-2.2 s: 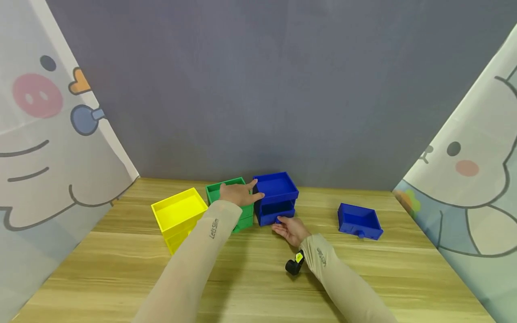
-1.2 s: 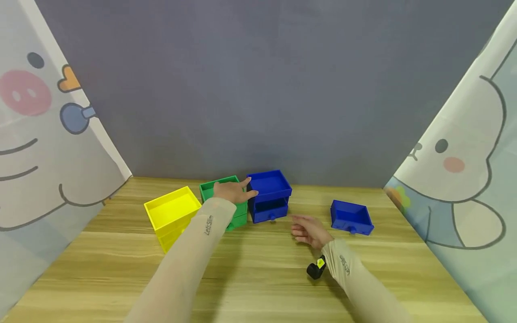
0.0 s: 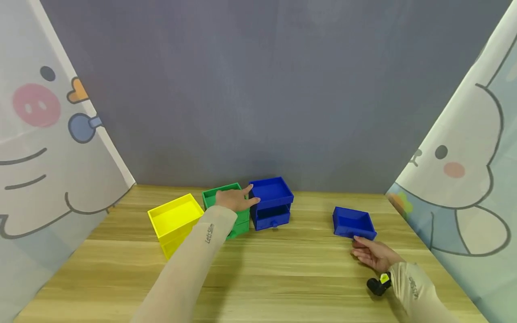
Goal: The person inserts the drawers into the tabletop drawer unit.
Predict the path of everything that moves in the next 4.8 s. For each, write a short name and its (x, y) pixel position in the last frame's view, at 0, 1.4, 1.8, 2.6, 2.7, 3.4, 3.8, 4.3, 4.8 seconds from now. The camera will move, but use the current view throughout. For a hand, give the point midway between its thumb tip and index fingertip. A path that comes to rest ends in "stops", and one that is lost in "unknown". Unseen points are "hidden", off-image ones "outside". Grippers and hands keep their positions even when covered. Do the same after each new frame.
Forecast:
blue plastic drawer: (354, 223) (350, 225) (335, 218) (308, 224) (307, 223) (290, 224) (283, 225) stops
right hand: (357, 246) (352, 240) (341, 235) (314, 243) (312, 242) (295, 243) (288, 243) stops

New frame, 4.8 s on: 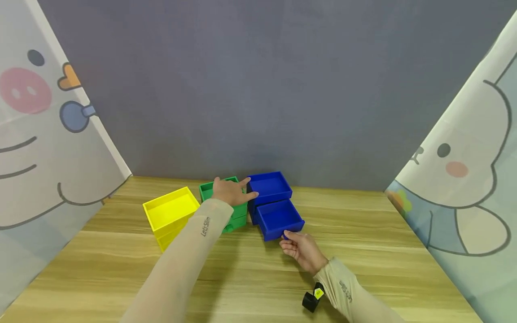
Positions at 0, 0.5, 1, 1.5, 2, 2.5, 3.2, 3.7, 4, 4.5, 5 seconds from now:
right hand: (283, 240) (281, 238) (279, 237) (280, 235) (278, 231) (276, 229) (277, 229) (280, 232) (281, 229) (280, 226) (279, 223)

